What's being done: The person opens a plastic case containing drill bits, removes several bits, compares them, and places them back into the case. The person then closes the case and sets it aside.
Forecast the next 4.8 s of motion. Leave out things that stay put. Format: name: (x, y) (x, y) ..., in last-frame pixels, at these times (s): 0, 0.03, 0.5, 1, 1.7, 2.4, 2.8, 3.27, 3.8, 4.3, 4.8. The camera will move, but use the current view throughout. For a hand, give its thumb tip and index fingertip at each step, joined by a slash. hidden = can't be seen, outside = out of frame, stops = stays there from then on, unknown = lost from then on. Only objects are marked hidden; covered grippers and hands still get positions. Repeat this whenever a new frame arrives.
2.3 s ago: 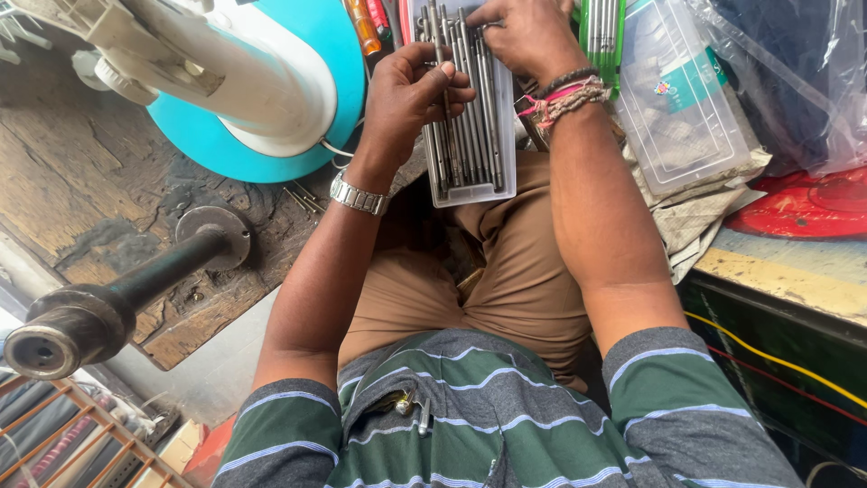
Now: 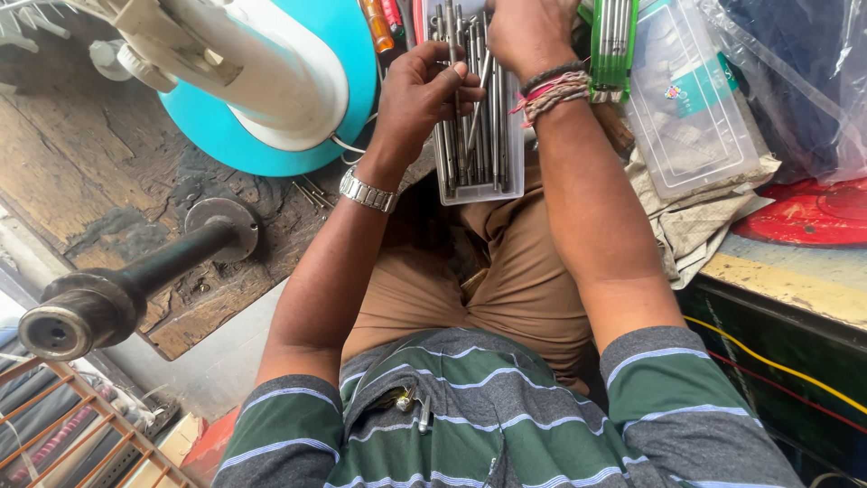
steel rod: hidden hidden hidden hidden hidden hidden hidden (530, 19) (462, 55) (452, 59) (454, 61)
left hand: (459, 63)/(464, 52) (458, 63)/(464, 52) (459, 62)/(464, 52) (459, 63)/(464, 54) (456, 61)/(462, 55) (457, 64)/(464, 59) (457, 65)/(463, 56) (455, 64)/(462, 56) (440, 25)/(450, 8) (433, 20)/(436, 3) (440, 28)/(438, 3)
right hand: (507, 17)/(494, 7) (507, 17)/(494, 7) (500, 13)/(488, 1) (507, 22)/(497, 18) (511, 36)/(486, 19) (517, 28)/(510, 20) (502, 37)/(505, 20) outside (493, 137)/(488, 113) (483, 132)/(477, 95) (479, 124)/(483, 89)

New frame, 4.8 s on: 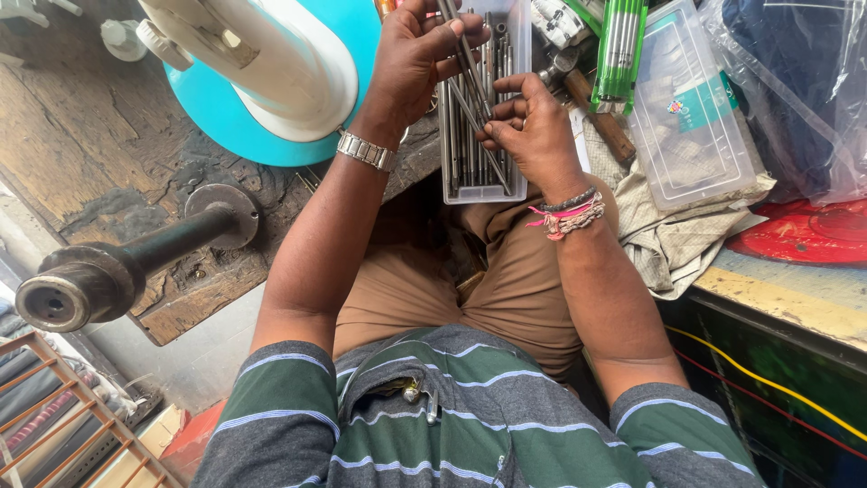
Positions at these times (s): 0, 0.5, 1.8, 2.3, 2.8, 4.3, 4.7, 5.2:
dark worn steel rod: (463, 57) (462, 61) (395, 148) stops
steel rod: hidden hidden hidden hidden hidden (477, 132) (487, 136) (488, 114)
left hand: (459, 23)/outside (465, 28)/(462, 8) (402, 146)/(403, 128) stops
right hand: (491, 122)/(496, 87) (487, 125)/(494, 102) (484, 70)/(477, 60) (470, 64)/(477, 45) (462, 131)/(465, 114) (458, 35)/(465, 33) (466, 62)/(471, 55) outside

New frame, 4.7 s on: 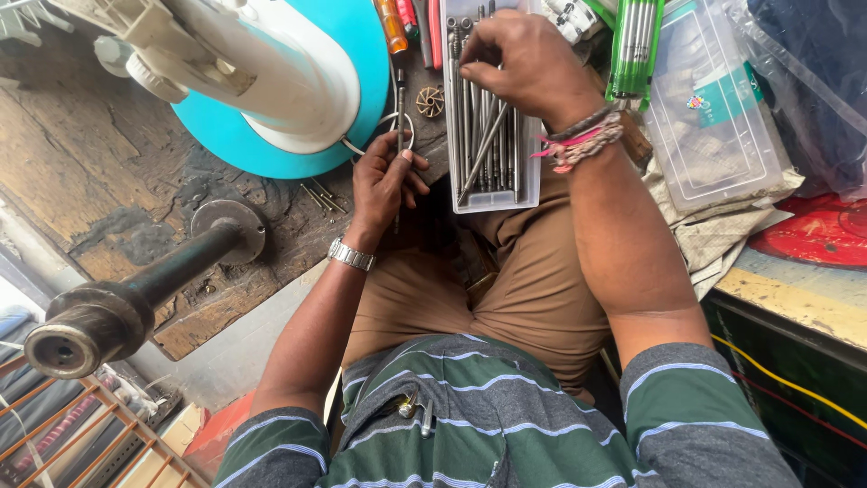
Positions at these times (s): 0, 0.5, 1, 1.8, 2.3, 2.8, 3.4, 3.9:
steel rod: (488, 138) (486, 117) (483, 125) hidden hidden hidden hidden hidden
right hand: (463, 63)/(468, 55) outside (494, 84)/(499, 67) (465, 28)/(460, 18) outside (507, 2)/outside (455, 34)/(456, 35) (450, 31)/(455, 37)

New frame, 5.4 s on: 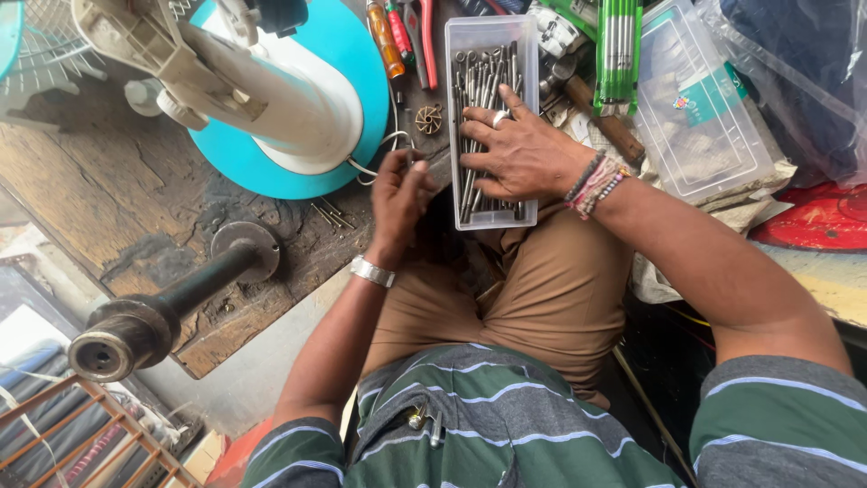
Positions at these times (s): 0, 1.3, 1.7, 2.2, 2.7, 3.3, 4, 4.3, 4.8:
dark worn steel rod: (410, 163) (432, 104) (431, 103) (433, 98) (432, 104) (434, 100) (433, 96) (394, 63) (456, 85)
left hand: (426, 162)/(426, 154) (444, 106)/(431, 77) (443, 102)/(431, 74) (443, 105)/(434, 79) (444, 103)/(432, 79) (444, 105)/(434, 78) (446, 102)/(434, 80) (406, 67)/(418, 62) (419, 47)/(440, 21)
right hand: (477, 181)/(471, 156) (494, 161)/(493, 129) (473, 174)/(474, 132) (482, 147)/(502, 128) (501, 114)/(495, 110) (482, 50)/(476, 40) (482, 45)/(476, 26) (496, 50)/(495, 28) (512, 116)/(528, 104)

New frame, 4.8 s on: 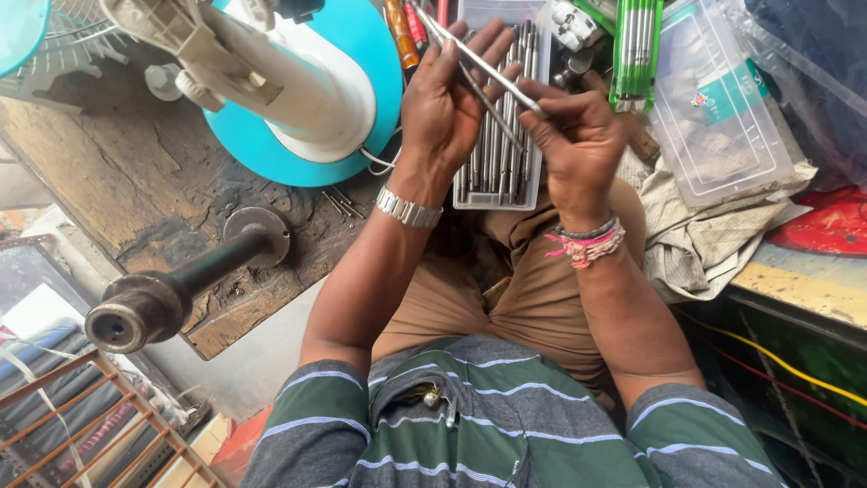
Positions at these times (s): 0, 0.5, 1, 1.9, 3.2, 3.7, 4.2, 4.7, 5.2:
dark worn steel rod: (474, 84) (461, 75) (463, 70) (460, 68) (501, 86) (468, 53) (469, 52) (466, 42) (465, 44)
shiny steel rod: (480, 62) (466, 72) (470, 69) (469, 65) (507, 83) (473, 51) (475, 50) (472, 42) (471, 43)
left hand: (439, 46)/(460, 20) (443, 36)/(453, 8) (451, 34)/(455, 4) (453, 37)/outside (512, 78)/(519, 63) outside (465, 4)/outside (471, 16)/outside (471, 16)/outside
right hand: (530, 115)/(546, 103) (492, 145)/(491, 119) (494, 136)/(494, 116) (498, 129)/(500, 116) outside/(526, 1) (498, 118)/(490, 84) (484, 115)/(476, 105) (476, 120)/(474, 120) (476, 119)/(476, 120)

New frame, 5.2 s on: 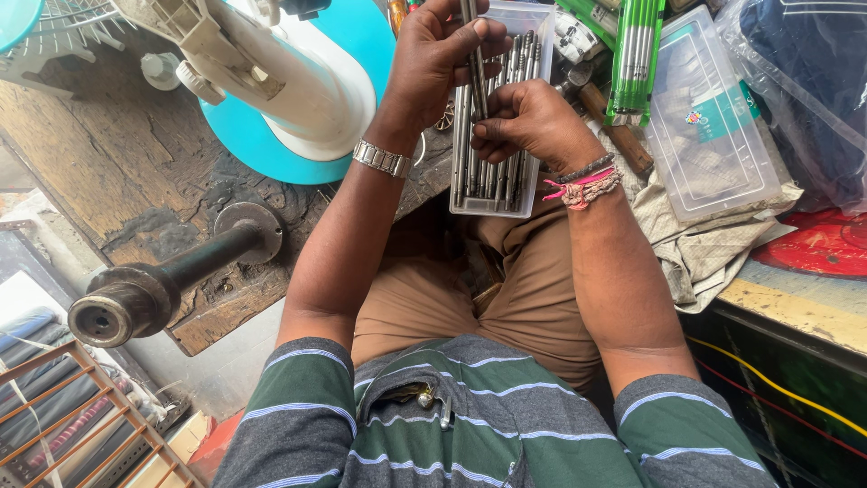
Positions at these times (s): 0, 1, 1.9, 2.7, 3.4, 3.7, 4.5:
dark worn steel rod: (473, 49) (478, 53) (478, 65) stops
shiny steel rod: (478, 49) (483, 53) (483, 65) (480, 69) stops
left hand: (480, 22)/(485, 3) (480, 35)/(488, 12) (478, 39)/(484, 14) (478, 41)/(484, 22) (480, 40)/(485, 21) (481, 40)/(484, 16) (494, 56)/(502, 32)
right hand: (480, 124)/(479, 125) (482, 122)/(478, 123) (492, 133)/(484, 130) (527, 102)/(515, 89) (545, 59)/(536, 58) (542, 58)/(534, 55) (498, 12)/(492, 16)

